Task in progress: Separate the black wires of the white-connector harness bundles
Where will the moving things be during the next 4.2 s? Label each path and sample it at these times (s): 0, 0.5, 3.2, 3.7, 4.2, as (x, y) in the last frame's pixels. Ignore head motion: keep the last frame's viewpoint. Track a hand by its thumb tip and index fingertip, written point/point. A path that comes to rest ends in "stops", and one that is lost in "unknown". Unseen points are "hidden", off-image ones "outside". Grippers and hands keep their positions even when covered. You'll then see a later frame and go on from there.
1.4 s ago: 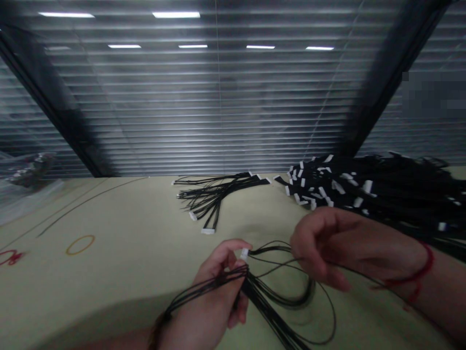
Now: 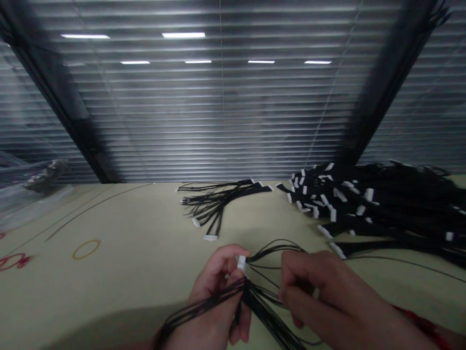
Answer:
black wire harness with white connectors: (248, 288) (252, 295) (256, 291) (247, 277) (247, 281)
left hand: (245, 262)/(246, 257) (249, 272)/(253, 266) (253, 269)/(254, 260) (245, 266)/(243, 250) (245, 266)/(245, 254)
right hand: (289, 288)/(300, 313) (279, 282)/(286, 302) unknown

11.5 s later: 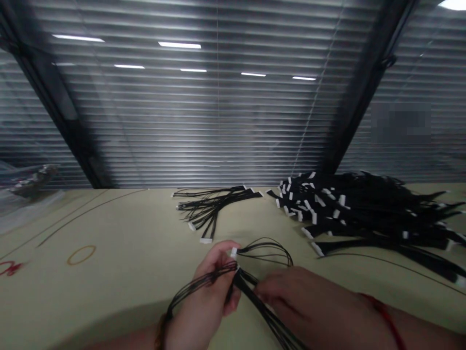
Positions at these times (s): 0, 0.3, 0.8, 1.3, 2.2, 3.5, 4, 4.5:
black wire harness with white connectors: (240, 275) (242, 278) (241, 275) (243, 276) (248, 290) (247, 285) (247, 282) (244, 279)
left hand: (238, 263)/(238, 249) (244, 267)/(240, 253) (239, 265)/(239, 250) (241, 263)/(240, 251) (242, 269)/(248, 265) (248, 269)/(246, 258) (245, 265)/(245, 257) (241, 265)/(239, 253)
right hand: (267, 290)/(267, 319) (256, 289)/(258, 310) (288, 279)/(280, 293) (376, 176)/(333, 203) (274, 280)/(274, 298) (264, 304)/(257, 320) (295, 255)/(283, 265) (306, 211)/(297, 233)

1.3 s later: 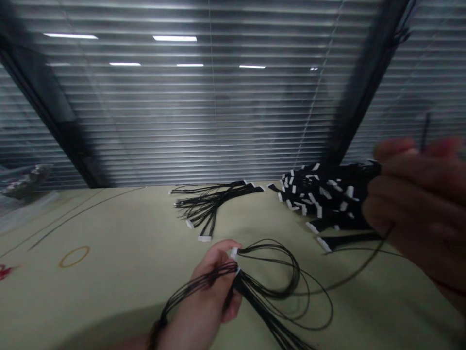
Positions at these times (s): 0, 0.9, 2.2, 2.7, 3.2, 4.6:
black wire harness with white connectors: (242, 278) (248, 293) (248, 287) (247, 284) (244, 281) (247, 293)
left hand: (240, 263)/(239, 249) (241, 270)/(248, 264) (248, 269)/(246, 257) (245, 265)/(245, 256) (240, 265)/(239, 251) (240, 268)/(248, 264)
right hand: (400, 158)/(345, 193) (277, 282)/(277, 302) (267, 308)/(259, 325) (300, 253)/(288, 266) (313, 203)/(303, 228) (280, 289)/(282, 307)

